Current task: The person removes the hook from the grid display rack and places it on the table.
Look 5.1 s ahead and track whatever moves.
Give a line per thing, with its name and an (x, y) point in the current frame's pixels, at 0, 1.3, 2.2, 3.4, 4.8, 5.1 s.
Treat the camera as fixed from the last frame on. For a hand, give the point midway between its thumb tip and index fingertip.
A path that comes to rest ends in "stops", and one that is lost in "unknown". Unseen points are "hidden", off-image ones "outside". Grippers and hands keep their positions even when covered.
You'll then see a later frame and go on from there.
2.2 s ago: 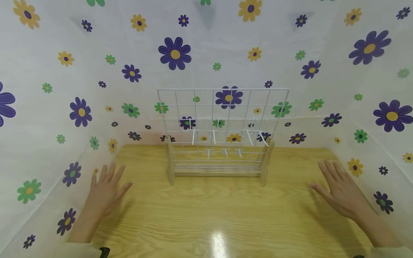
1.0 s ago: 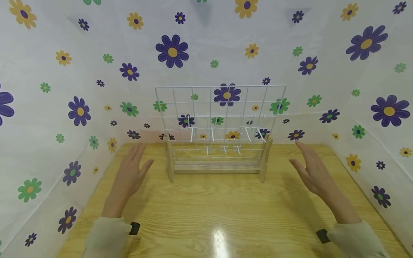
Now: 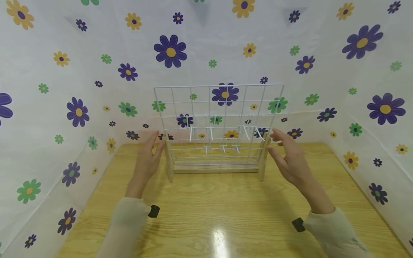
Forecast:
white wire hook: (257, 129) (256, 129) (256, 124) (269, 118) (294, 146) (294, 159)
right hand: (269, 138) (257, 137) (264, 128) (277, 123) (306, 150) (304, 161)

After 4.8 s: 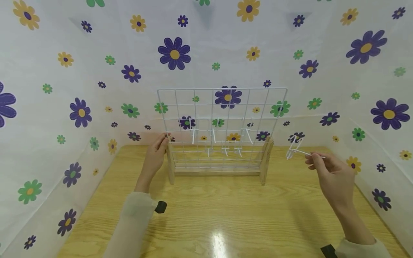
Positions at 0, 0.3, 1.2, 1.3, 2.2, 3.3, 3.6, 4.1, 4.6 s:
white wire hook: (297, 150) (296, 162) (290, 183) (290, 184) (286, 188) (286, 191) (287, 192) (288, 195) (289, 196)
right hand: (309, 154) (307, 165) (299, 182) (298, 184) (292, 187) (293, 194) (296, 198) (296, 209) (294, 214)

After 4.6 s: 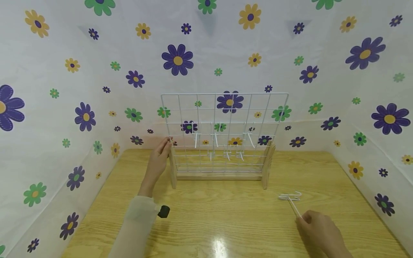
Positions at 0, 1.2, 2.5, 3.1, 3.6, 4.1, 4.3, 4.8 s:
right hand: (297, 218) (296, 221) (292, 200) (285, 181) (276, 166) (262, 155) (257, 151) (250, 145)

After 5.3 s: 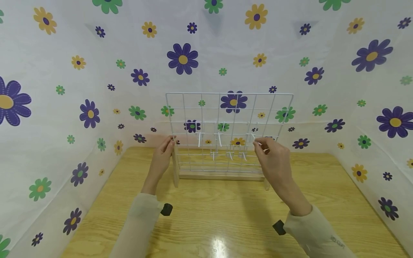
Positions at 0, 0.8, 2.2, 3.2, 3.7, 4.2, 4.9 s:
white wire hook: (253, 137) (250, 128) (270, 142) (284, 160) (289, 173) (290, 183) (281, 197)
right hand: (254, 143) (256, 135) (281, 150) (294, 168) (299, 180) (299, 189) (287, 199)

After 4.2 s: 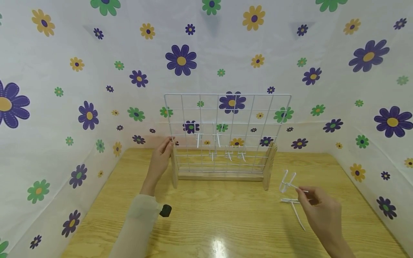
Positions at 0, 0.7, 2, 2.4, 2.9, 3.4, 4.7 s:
white wire hook: (288, 183) (280, 197) (266, 201) (264, 202) stops
right hand: (297, 189) (286, 199) (272, 203) (271, 211) (270, 218) stops

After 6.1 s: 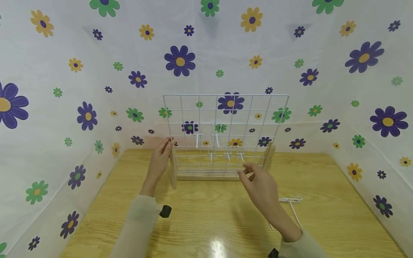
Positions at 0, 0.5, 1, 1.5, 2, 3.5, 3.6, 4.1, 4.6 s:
white wire hook: (216, 138) (216, 138) (216, 138) (216, 138) (216, 136) (222, 125) (224, 126) (235, 128) (243, 133)
right hand: (241, 168) (231, 156) (220, 147) (216, 143) (217, 140) (229, 128) (230, 129) (240, 131) (249, 137)

